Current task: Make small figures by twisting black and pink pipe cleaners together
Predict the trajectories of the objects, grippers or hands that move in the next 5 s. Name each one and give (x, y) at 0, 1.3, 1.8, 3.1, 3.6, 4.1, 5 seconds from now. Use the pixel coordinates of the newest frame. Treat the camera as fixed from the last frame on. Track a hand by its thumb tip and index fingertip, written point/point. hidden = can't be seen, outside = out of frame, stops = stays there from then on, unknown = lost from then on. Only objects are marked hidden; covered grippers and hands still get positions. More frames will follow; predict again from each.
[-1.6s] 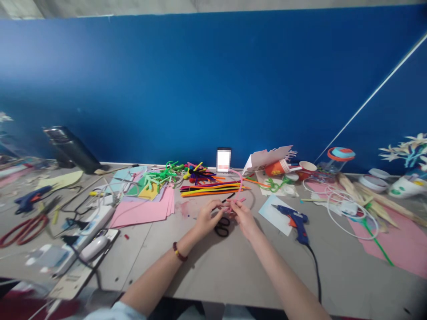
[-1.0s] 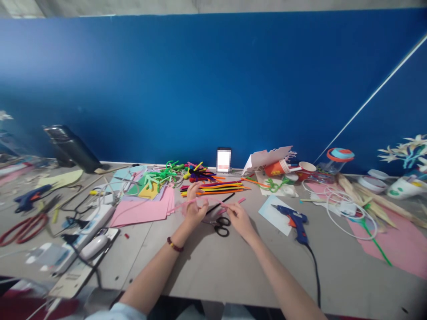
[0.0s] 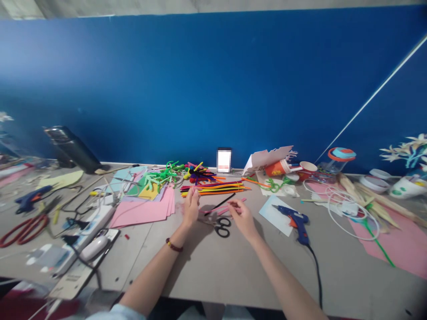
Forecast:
pink pipe cleaner: (210, 209) (225, 218) (224, 217) (224, 228) (225, 211) (223, 212) (219, 216)
left hand: (195, 189)/(200, 191) (225, 205)/(227, 208) (225, 208)/(228, 215) (228, 209)/(228, 214) (226, 207)/(225, 215) unknown

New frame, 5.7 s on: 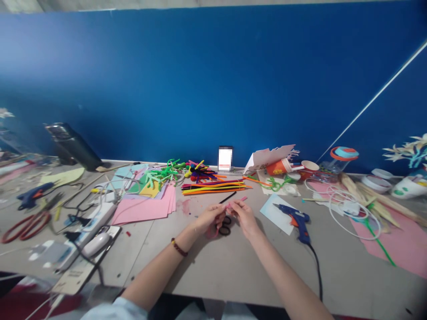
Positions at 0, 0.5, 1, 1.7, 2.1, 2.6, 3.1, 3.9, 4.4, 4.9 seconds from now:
pink pipe cleaner: (242, 200) (242, 200) (242, 200) (242, 200) (242, 200) (242, 200) (242, 200) (242, 200) (230, 207) (241, 210)
pink pipe cleaner: (226, 210) (232, 203) (233, 202) (235, 201) (234, 201) (234, 201) (230, 205) (223, 217) (237, 206) (228, 217)
left hand: (228, 206)/(227, 215) (222, 204)/(223, 208) (220, 204)/(223, 202) (224, 206)/(225, 200) (224, 202)/(222, 200) (221, 204)/(221, 204) (224, 203)/(224, 202) (223, 203)/(219, 190) (225, 213)/(226, 211) (224, 213)/(223, 215)
right hand: (232, 203)/(231, 205) (243, 196)/(243, 197) (246, 194)/(246, 195) (250, 193)/(251, 194) (249, 194)/(251, 195) (249, 194)/(251, 195) (241, 196)/(240, 194) (224, 213)/(224, 211) (237, 204)/(236, 200) (217, 223)/(218, 217)

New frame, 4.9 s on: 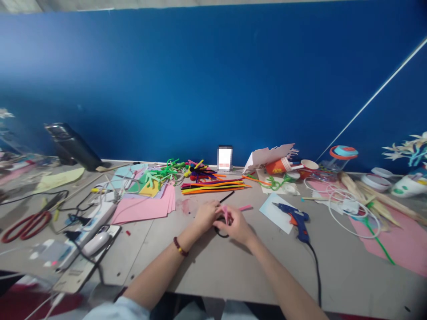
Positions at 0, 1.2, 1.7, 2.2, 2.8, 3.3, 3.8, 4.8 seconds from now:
pink pipe cleaner: (240, 209) (227, 197) (215, 186) (223, 190) (218, 188) (215, 187) (219, 193) (217, 195)
pink pipe cleaner: (227, 216) (205, 236) (236, 203) (239, 201) (240, 199) (242, 203) stops
left hand: (223, 212)/(223, 214) (223, 205)/(221, 206) (213, 195)/(211, 196) (215, 196)/(215, 191) (216, 196)/(216, 196) (218, 198)/(213, 200) (219, 199)/(217, 203) (218, 200)/(212, 206)
right hand: (216, 222)/(217, 216) (206, 230)/(200, 228) (234, 202)/(233, 205) (232, 200)/(232, 202) (241, 195)/(239, 195) (245, 193)/(245, 196) (247, 192)/(247, 194) (247, 193)/(248, 193)

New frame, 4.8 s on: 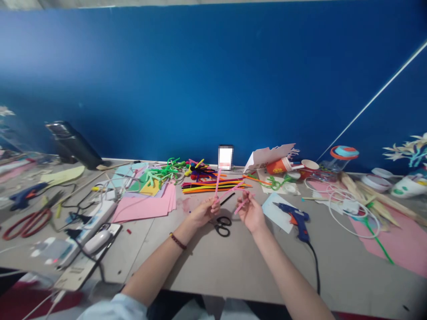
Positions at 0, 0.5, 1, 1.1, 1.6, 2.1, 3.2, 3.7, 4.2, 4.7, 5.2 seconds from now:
pink pipe cleaner: (218, 195) (222, 200) (224, 200) (225, 202) (226, 203) (226, 199) (228, 193) (225, 194) (225, 197) (225, 198) (230, 202)
pink pipe cleaner: (243, 202) (232, 205) (231, 202) (231, 202) (232, 203) (239, 198) (239, 194) (237, 195) (233, 197) (233, 198) (234, 202)
left hand: (218, 199)/(213, 205) (222, 203)/(219, 208) (224, 204)/(221, 203) (225, 205)/(223, 205) (215, 193)/(224, 200) (209, 189)/(216, 198) (209, 192)/(207, 200) (206, 187)/(205, 198) (210, 189)/(206, 201) (208, 190)/(206, 191) (224, 205)/(226, 204)
right hand: (248, 193)/(248, 192) (232, 200)/(232, 200) (225, 204)/(226, 199) (226, 203)/(228, 197) (228, 203)/(227, 201) (243, 193)/(241, 195) (255, 189)/(253, 191) (250, 191)/(245, 188) (240, 196)/(238, 196) (236, 197)/(235, 199) (230, 200)/(229, 204)

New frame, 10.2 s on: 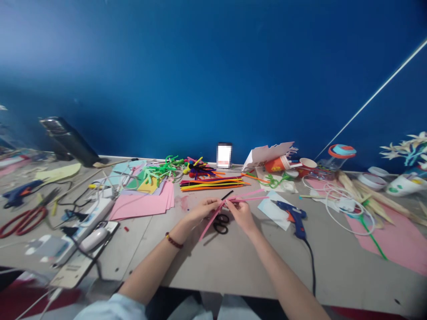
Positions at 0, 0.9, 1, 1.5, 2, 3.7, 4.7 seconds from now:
right hand: (227, 201)/(226, 202) (227, 202)/(227, 204) (227, 202)/(226, 205) (225, 201)/(226, 204) (221, 208)/(223, 206) (222, 208)/(225, 200) (227, 199)/(230, 202)

